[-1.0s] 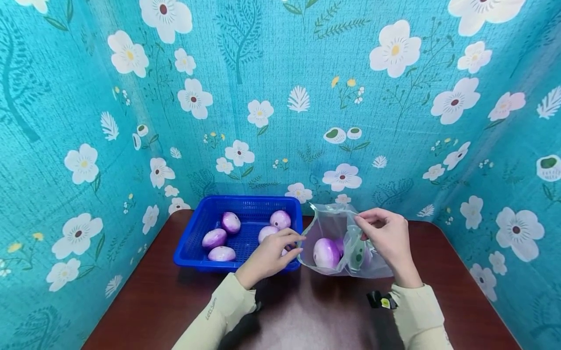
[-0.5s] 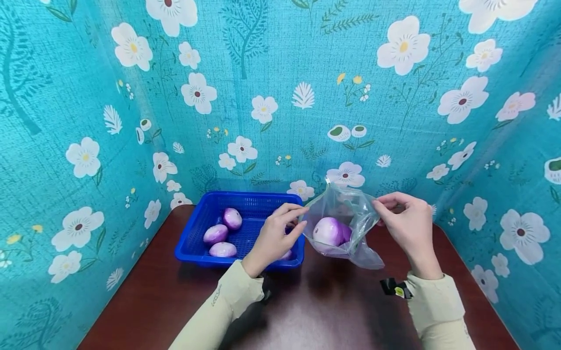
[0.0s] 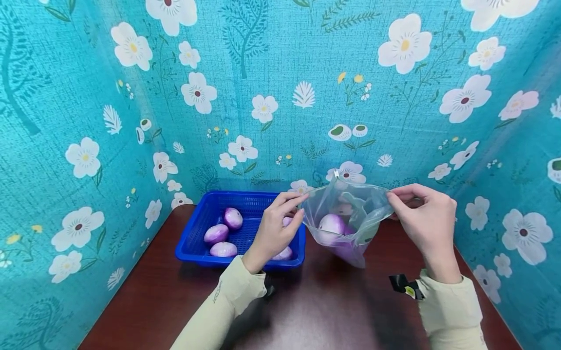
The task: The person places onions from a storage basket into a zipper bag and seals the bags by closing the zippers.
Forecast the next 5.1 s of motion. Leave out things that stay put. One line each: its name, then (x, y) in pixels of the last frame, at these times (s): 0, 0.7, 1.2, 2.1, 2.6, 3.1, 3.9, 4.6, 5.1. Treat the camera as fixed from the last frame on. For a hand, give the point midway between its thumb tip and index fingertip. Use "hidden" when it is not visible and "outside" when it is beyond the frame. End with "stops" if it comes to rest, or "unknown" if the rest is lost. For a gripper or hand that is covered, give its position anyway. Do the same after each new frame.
clear zipper bag: (345, 220) (346, 227) (345, 233) stops
purple onion: (272, 234) (272, 234) (272, 234) (272, 234) (272, 234) (272, 234) (272, 234) (275, 234) (276, 216)
left hand: (311, 204) (310, 205) (306, 217) (295, 224) (273, 218) (273, 200) (279, 232) (280, 232) (280, 213)
right hand: (394, 192) (386, 191) (368, 198) (358, 200) (357, 201) (359, 201) stops

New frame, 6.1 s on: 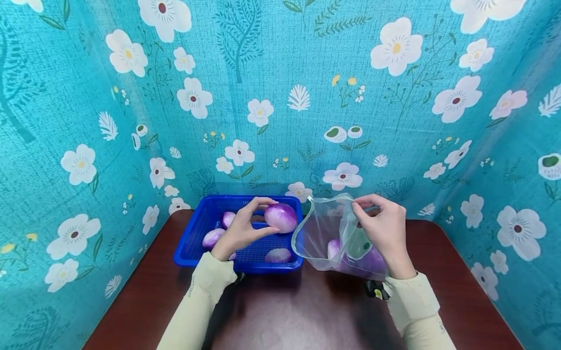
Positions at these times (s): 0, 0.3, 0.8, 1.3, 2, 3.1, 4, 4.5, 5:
purple onion: (280, 218) (292, 223) (307, 231) (329, 257) stops
purple onion: (279, 256) (279, 256) (279, 256) (279, 256) (279, 256) (279, 256) (281, 249) (279, 246) (268, 252)
left hand: (282, 217) (293, 222) (310, 232) (317, 238) (300, 236) (290, 251) (292, 248) (285, 229) (283, 249)

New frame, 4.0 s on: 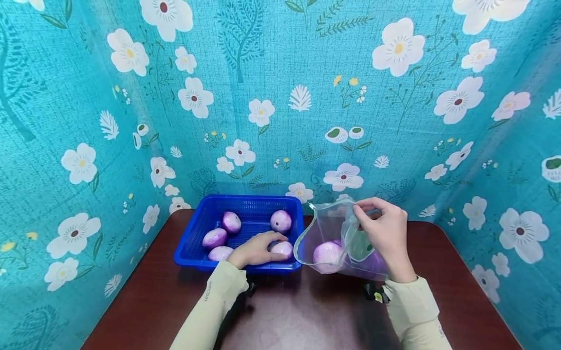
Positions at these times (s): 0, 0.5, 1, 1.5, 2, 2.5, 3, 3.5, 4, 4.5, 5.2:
purple onion: (281, 250) (279, 246) (268, 252) (264, 254) (276, 229) (279, 225) (305, 236) (322, 235) (332, 228) hidden hidden
left hand: (292, 249) (285, 229) (283, 250) (272, 254) (285, 229) (288, 225) (315, 239) (333, 242) (333, 235) (324, 239) (260, 225)

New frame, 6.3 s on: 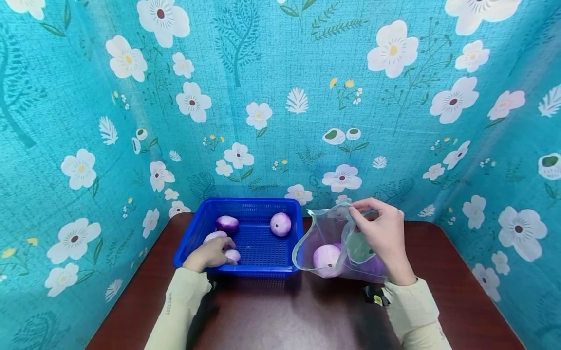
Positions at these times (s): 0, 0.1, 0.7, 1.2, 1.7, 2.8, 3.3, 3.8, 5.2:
purple onion: (230, 256) (232, 257) (241, 251) (257, 236) (267, 243) (305, 252) (309, 245) (318, 239) (345, 239)
left hand: (240, 257) (242, 259) (251, 251) (267, 237) (275, 243) (316, 259) (321, 253) (331, 246) (284, 230)

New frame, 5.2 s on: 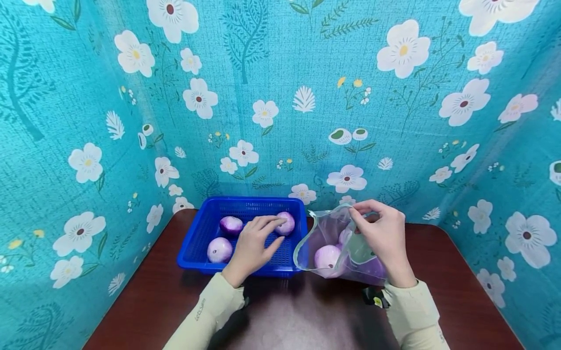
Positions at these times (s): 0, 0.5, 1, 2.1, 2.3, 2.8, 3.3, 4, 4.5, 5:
purple onion: (220, 250) (220, 250) (220, 250) (228, 247) (230, 238) (248, 222) (250, 225) (288, 235) (313, 245) (324, 247)
left hand: (288, 229) (243, 230) (234, 245) (237, 244) (239, 234) (252, 222) (255, 224) (292, 236) (319, 249) (329, 251)

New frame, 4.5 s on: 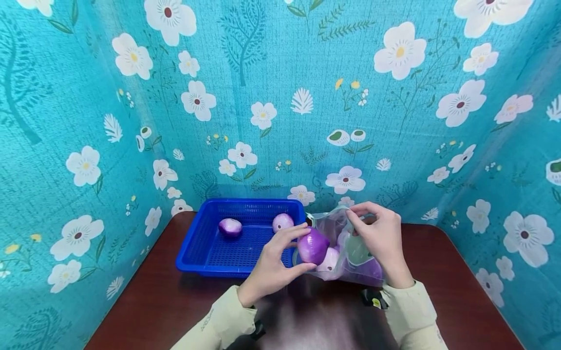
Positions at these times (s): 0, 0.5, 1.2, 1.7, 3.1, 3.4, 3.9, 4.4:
purple onion: (312, 246) (323, 248) (333, 237) (350, 235) stops
left hand: (318, 250) (328, 252) (332, 250) (327, 253) (287, 213) (288, 218) (291, 223) (292, 223)

